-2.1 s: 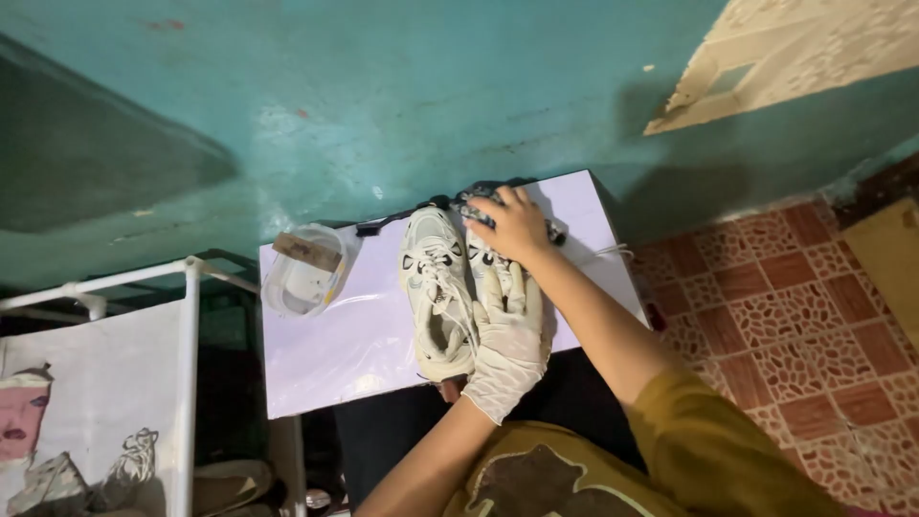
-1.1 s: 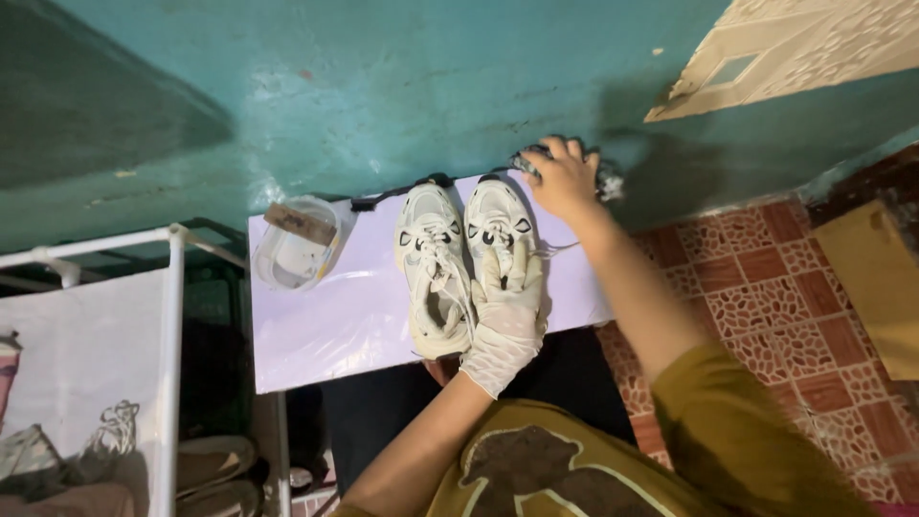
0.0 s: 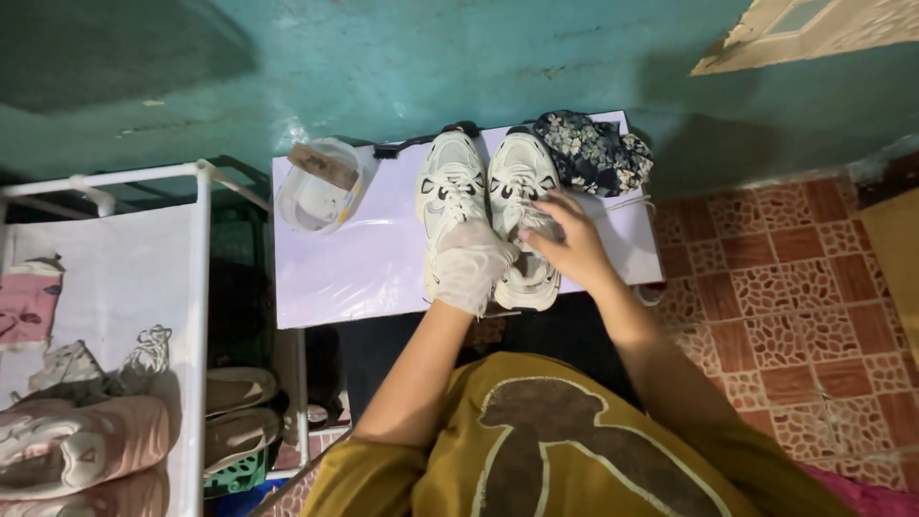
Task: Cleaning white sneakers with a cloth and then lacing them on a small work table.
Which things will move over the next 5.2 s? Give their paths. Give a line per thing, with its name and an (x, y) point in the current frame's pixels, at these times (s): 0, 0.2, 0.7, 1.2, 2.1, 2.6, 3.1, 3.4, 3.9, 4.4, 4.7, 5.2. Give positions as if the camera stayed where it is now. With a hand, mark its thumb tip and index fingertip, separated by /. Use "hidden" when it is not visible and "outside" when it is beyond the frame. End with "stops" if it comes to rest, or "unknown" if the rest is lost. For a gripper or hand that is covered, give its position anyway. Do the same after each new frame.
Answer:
white sneaker with black accents: (524, 215) (520, 215) (464, 281) (475, 231) (451, 210) (453, 260) stops
white sneaker with black accents: (452, 205) (452, 206) (513, 211) (548, 214) (522, 204) (528, 224) stops
white shoelace: (523, 194) (523, 194) (514, 224) (532, 218) (525, 195) (519, 195) (521, 184) (525, 181) (560, 164) (529, 177) (537, 175) (550, 171)
white shoelace: (458, 197) (458, 197) (483, 288) (475, 245) (452, 252) stops
left hand: (499, 228)/(498, 227) (483, 227)/(480, 234) (432, 203)/(436, 192) (515, 126)/(537, 104) (498, 245)/(435, 181) (506, 167)/(492, 130) (473, 149)/(473, 148) (511, 173)/(493, 172) (524, 166)/(533, 178) (501, 139)/(483, 129) (481, 112)/(500, 103) (541, 126)/(577, 61)
right hand: (521, 237)/(533, 204) (550, 235)/(552, 210) (632, 207)/(633, 191) (600, 194)/(624, 176) (536, 222)/(561, 188) (515, 174)/(522, 168) (535, 155)/(535, 170) (538, 141)/(530, 155) (615, 103)/(599, 104) (548, 161)/(538, 150) (604, 88)/(586, 94) (644, 46)/(626, 38)

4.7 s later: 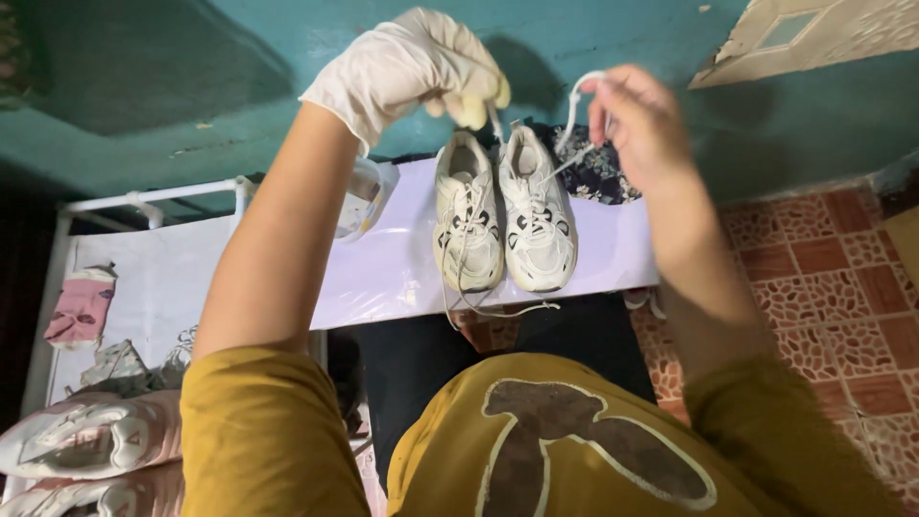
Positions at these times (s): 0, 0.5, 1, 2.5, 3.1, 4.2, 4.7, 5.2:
white shoelace: (543, 165) (553, 157) (559, 152) (567, 114) (580, 96) (570, 107) (528, 123) (531, 184)
left hand: (490, 104)/(506, 95) (541, 111)/(570, 55) (581, 52)/(576, 72) (541, 69)/(558, 59) (580, 114)/(590, 90) (541, 114)/(542, 88) (359, 134)/(354, 120) (299, 244)/(308, 222)
right hand: (601, 85)/(585, 92) (629, 42)/(614, 37) (620, 49)/(606, 38) (596, 53)/(605, 47) (581, 77)/(606, 61) (572, 90)/(576, 43) (683, 81)/(669, 67) (717, 134)/(721, 121)

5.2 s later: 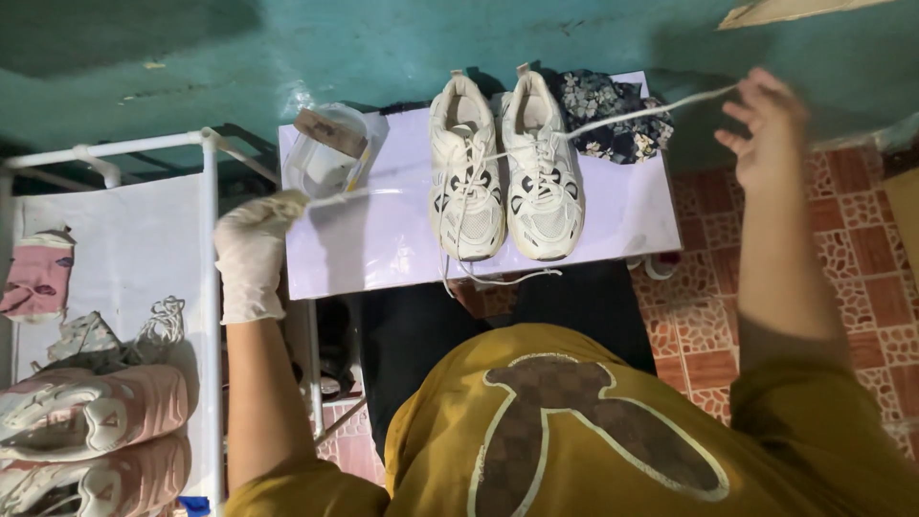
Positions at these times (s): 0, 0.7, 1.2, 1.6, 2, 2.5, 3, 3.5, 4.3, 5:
white shoelace: (538, 141) (538, 147) (544, 135) (573, 116) (564, 117) (553, 120) (556, 122) (554, 130) (559, 118) (540, 149)
left hand: (279, 207)/(288, 181) (511, 147)/(484, 126) (514, 153)/(492, 144) (537, 98)/(539, 95) (531, 110)/(527, 103) (546, 117)/(541, 106) (526, 119)/(536, 98) (528, 119)/(521, 132) (537, 128)/(539, 117) (515, 193)/(501, 200)
right hand: (750, 85)/(752, 69) (545, 155)/(554, 144) (568, 137)/(570, 134) (565, 95)/(558, 90) (556, 96)/(554, 80) (537, 124)/(543, 107) (549, 120)/(550, 71) (544, 125)/(538, 86) (554, 112)/(552, 100) (574, 82)/(566, 76)

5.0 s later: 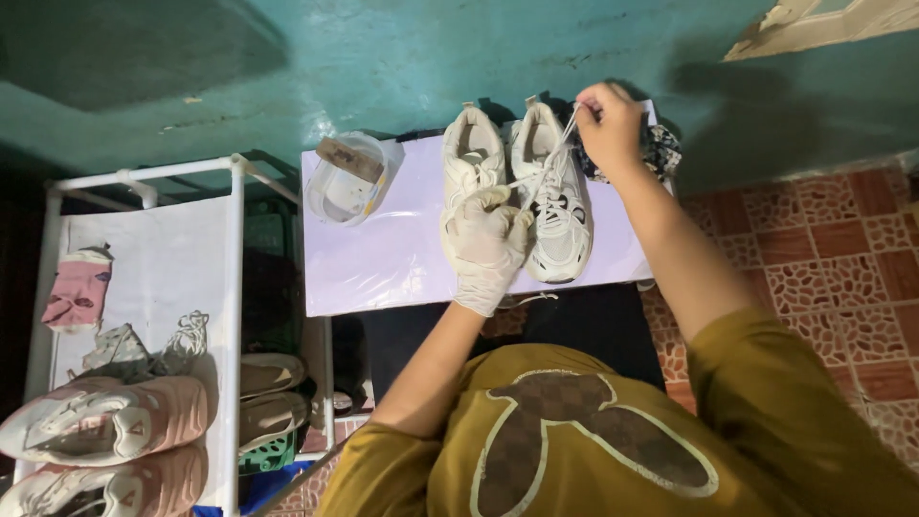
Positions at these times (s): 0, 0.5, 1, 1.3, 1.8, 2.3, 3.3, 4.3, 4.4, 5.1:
white shoelace: (549, 172) (542, 169) (540, 168) (515, 210) (515, 210) (515, 210) (515, 210) (515, 210) (515, 210) hidden
white shoelace: (478, 169) (478, 169) (478, 169) (478, 169) (453, 198) (447, 201) (444, 223) (448, 204) stops
left hand: (526, 212)/(513, 219) (526, 216)/(512, 228) (530, 233)/(514, 233) (456, 199)/(436, 181) (462, 178)/(462, 187) (436, 206)/(442, 205) (479, 207)/(468, 212) (449, 192)/(453, 179) (452, 188)/(453, 184) (472, 204)/(467, 189)
right hand: (586, 106)/(578, 100) (594, 108)/(591, 112) (585, 128)/(582, 117) (603, 122)/(581, 108) (505, 177)/(510, 175) (522, 180)/(522, 177) (493, 208)/(496, 206) (581, 160)/(576, 150) (547, 202)/(537, 189) (504, 188)/(506, 188)

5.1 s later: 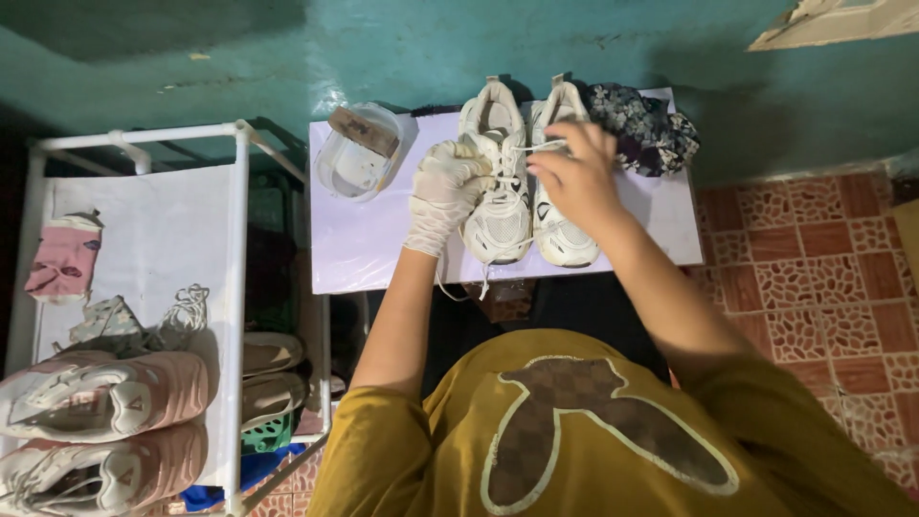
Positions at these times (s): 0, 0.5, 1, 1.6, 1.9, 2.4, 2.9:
left hand: (490, 181)/(487, 164) (493, 160)/(478, 157) (493, 168)/(482, 164) (490, 160)/(483, 170) (472, 144)/(467, 142) (500, 149)/(487, 153) (488, 134)/(481, 135)
right hand: (527, 164)/(529, 164) (510, 172)/(517, 168) (516, 174)/(521, 158) (517, 159)/(523, 160) (535, 140)/(531, 136) (510, 162)/(521, 157) (513, 147)/(521, 136)

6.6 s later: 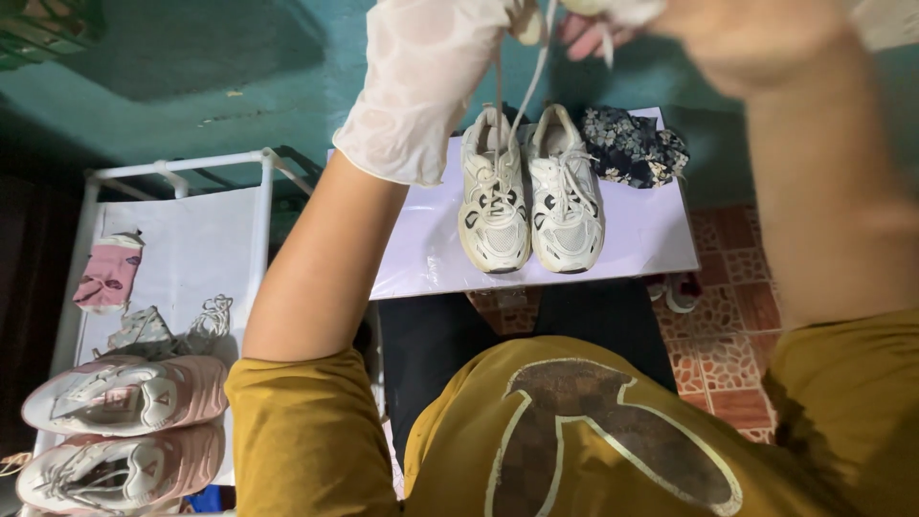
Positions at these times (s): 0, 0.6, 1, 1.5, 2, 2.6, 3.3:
white shoelace: (524, 86) (510, 81) (501, 109) (516, 100) (500, 143) (479, 156) (491, 175)
left hand: (516, 37)/(501, 44) (486, 47)/(500, 30) (481, 114)/(505, 104) (503, 150)/(510, 142) (474, 187)/(468, 179) (448, 208)/(458, 187) (427, 190)/(441, 198)
right hand: (592, 10)/(571, 46) (526, 87)/(523, 107) (535, 108)/(530, 119) (559, 76)/(555, 92) (554, 117)/(557, 129) (537, 139)/(538, 150) (547, 161)/(540, 173)

